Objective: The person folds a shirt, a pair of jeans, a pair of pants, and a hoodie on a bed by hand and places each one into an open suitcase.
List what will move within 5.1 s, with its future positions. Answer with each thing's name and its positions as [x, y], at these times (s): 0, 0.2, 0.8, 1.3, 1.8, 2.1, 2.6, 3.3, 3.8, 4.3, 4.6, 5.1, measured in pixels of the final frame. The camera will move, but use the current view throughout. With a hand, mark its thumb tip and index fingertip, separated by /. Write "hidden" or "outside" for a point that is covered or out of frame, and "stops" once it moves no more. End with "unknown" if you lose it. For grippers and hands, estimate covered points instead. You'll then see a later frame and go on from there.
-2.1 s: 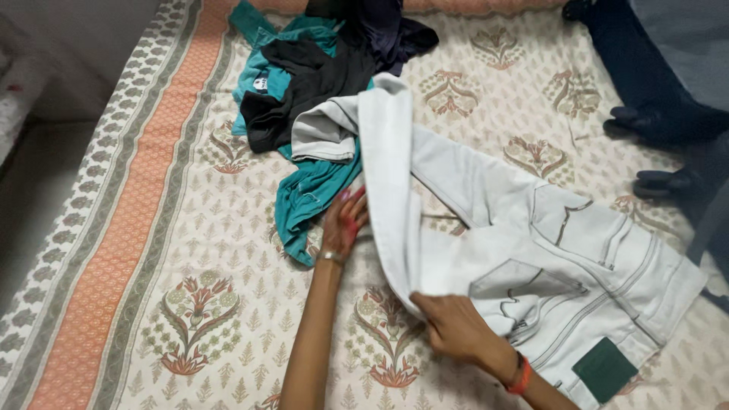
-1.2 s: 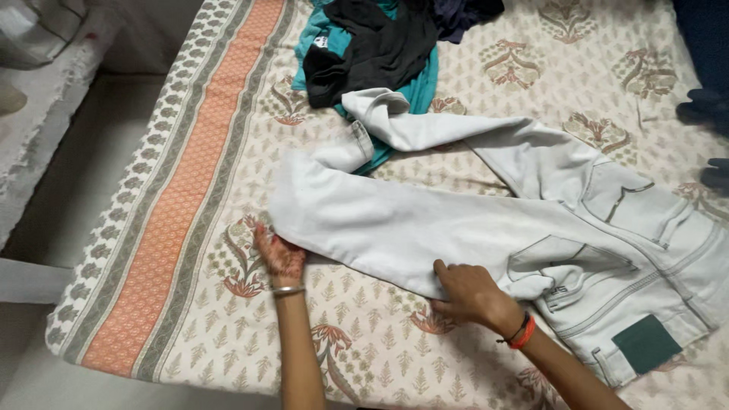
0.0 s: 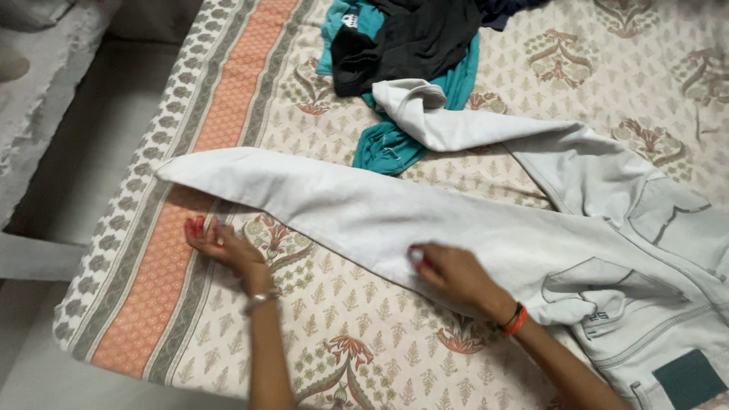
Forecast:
light grey jeans: [535, 233] [558, 220] [576, 238] [562, 238] [531, 184] [537, 176] [491, 191] [474, 212] [524, 224] [542, 252] [555, 252] [547, 249]
left hand: [212, 217]/[187, 212] [357, 189]/[327, 166] [369, 37]/[377, 52] [419, 113]/[426, 114] [442, 83]/[432, 82] [332, 80]/[329, 74] [331, 127]/[316, 126] [568, 353]/[597, 310] [608, 379]/[612, 354] outside [602, 408]/[651, 394] [379, 274]/[409, 254]
right hand: [421, 268]/[415, 248] [496, 185]/[502, 162] [600, 120]/[594, 116] [536, 135]/[546, 133] [511, 220]/[524, 212] [479, 197]/[486, 180] [488, 207]/[487, 196] [702, 307]/outside outside outside [663, 363]/[693, 316] outside/[724, 395]

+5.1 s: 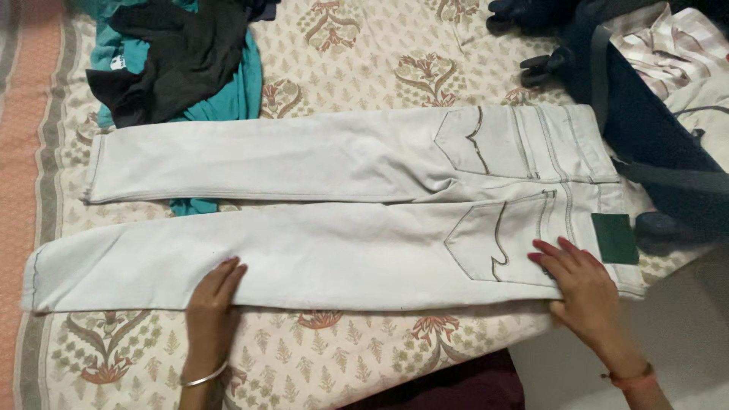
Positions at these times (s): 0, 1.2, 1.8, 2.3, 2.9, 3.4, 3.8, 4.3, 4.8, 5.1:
light grey jeans: [359, 205] [370, 147] [360, 145] [368, 152] [361, 155] [349, 165] [327, 151] [347, 149] [336, 158] [354, 161]
left hand: [223, 302]/[241, 269] [357, 211]/[359, 202] [459, 197]/[444, 185] [450, 218]/[435, 217] [298, 239]/[271, 218] [152, 238]/[148, 244] [19, 149]/[44, 145] [131, 180]/[118, 179] [202, 202]/[166, 170] [257, 201]/[255, 170]
right hand: [557, 295]/[533, 256] [496, 155]/[495, 138] [494, 180]/[496, 166] [543, 168]/[579, 144] [423, 187]/[429, 159] [230, 223]/[211, 199] [158, 138]/[149, 124] [167, 154]/[134, 117] [320, 200]/[312, 179] [403, 216]/[392, 183]

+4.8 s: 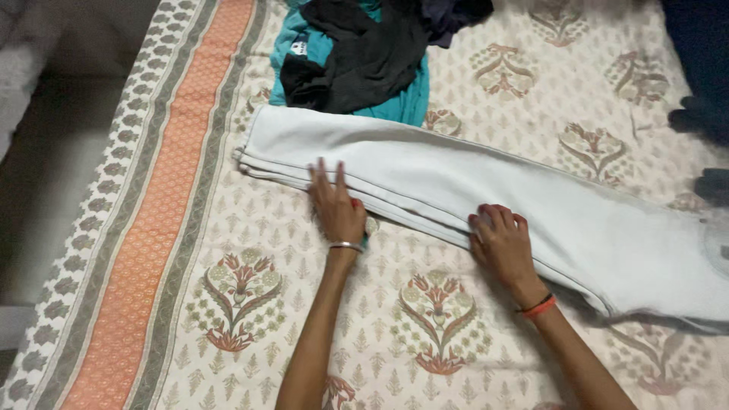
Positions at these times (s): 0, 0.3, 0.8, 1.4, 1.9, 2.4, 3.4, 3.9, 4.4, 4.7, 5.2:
light grey jeans: [513, 205] [516, 210] [531, 223] [521, 214] [521, 211] [504, 211] [620, 258] [609, 245] [634, 247] [617, 245] [532, 244]
left hand: [353, 200]/[340, 162] [395, 213]/[407, 184] [379, 205]/[391, 182] [353, 196]/[344, 168] [267, 157]/[235, 161] [231, 144]/[226, 147] [598, 284]/[629, 241] [533, 241]/[547, 220] [484, 247]/[502, 197] [470, 251]/[503, 212] [397, 254]/[419, 217]
right hand: [472, 237]/[472, 215] [549, 282]/[550, 246] [614, 318]/[608, 279] [564, 302]/[576, 260] [470, 259]/[470, 227] [471, 263]/[468, 231] [619, 223]/[614, 208] outside outside [630, 238]/[659, 213] [565, 243]/[597, 216]

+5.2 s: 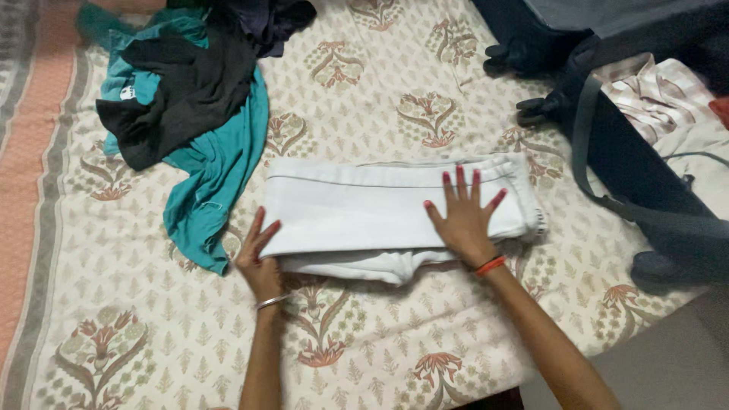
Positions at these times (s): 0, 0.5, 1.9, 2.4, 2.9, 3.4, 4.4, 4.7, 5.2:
light grey jeans: [393, 214] [354, 238] [355, 237] [355, 238] [424, 234] [401, 250] [373, 239] [381, 241] [374, 238]
left hand: [269, 261]/[276, 221] [250, 308]/[253, 267] [401, 227]/[385, 197] [413, 228]/[395, 198] [489, 210]/[473, 180] [430, 220]/[424, 200] [324, 232]/[324, 235] [337, 234]/[325, 231] [329, 236]/[324, 233]
right hand: [427, 204]/[447, 173] [426, 208]/[442, 176] [475, 222]/[487, 233] [483, 225]/[488, 213] [553, 203]/[563, 184] [442, 235]/[476, 196] [374, 233]/[385, 187] [381, 241]/[396, 194] [375, 241]/[392, 198]

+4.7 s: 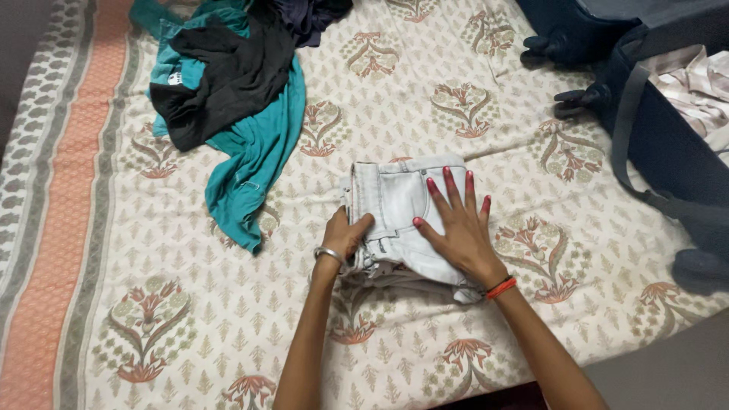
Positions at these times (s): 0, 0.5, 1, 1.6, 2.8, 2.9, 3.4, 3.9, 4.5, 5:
light grey jeans: [412, 225] [405, 222] [412, 225] [408, 226] [484, 210] [492, 212] [631, 134] [720, 74] [708, 89] [691, 92]
left hand: [368, 218]/[355, 215] [360, 219]/[355, 217] [407, 205]/[383, 171] [386, 224]/[350, 184] [461, 242]/[450, 230] [470, 240]/[456, 227] [571, 175]/[556, 163] [682, 84]/[662, 89] [671, 105]/[619, 71] [677, 131]/[636, 99]
right hand: [414, 223]/[431, 178] [406, 225]/[425, 183] [410, 224]/[429, 184] [430, 214]/[440, 185] [517, 249]/[539, 232] [523, 249]/[545, 229] [676, 197]/outside outside [712, 124]/[727, 124] [671, 132]/[728, 119]

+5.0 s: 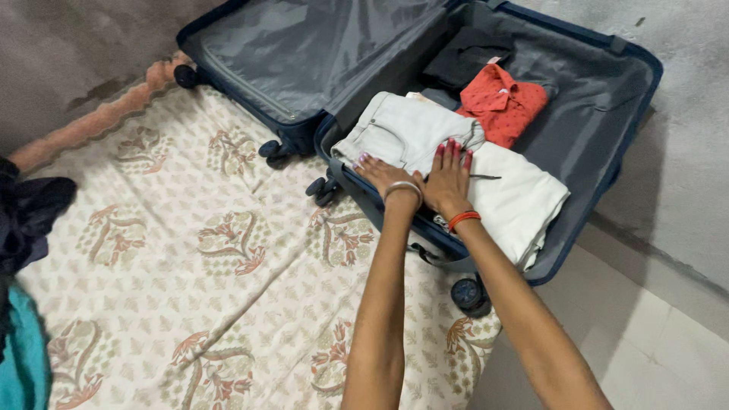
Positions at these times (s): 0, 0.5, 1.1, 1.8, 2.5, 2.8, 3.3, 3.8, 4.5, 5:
black pants: outside outside outside outside outside outside outside outside [54, 389] [137, 390]
left hand: [417, 172]/[376, 160] [414, 183]/[396, 165] [330, 249]/[307, 225] [145, 409]/outside outside outside outside outside outside outside
right hand: [416, 171]/[445, 144] [426, 175]/[444, 152] [365, 243]/[357, 212] [189, 360]/[169, 333] outside outside outside outside outside [294, 401]/[278, 390]

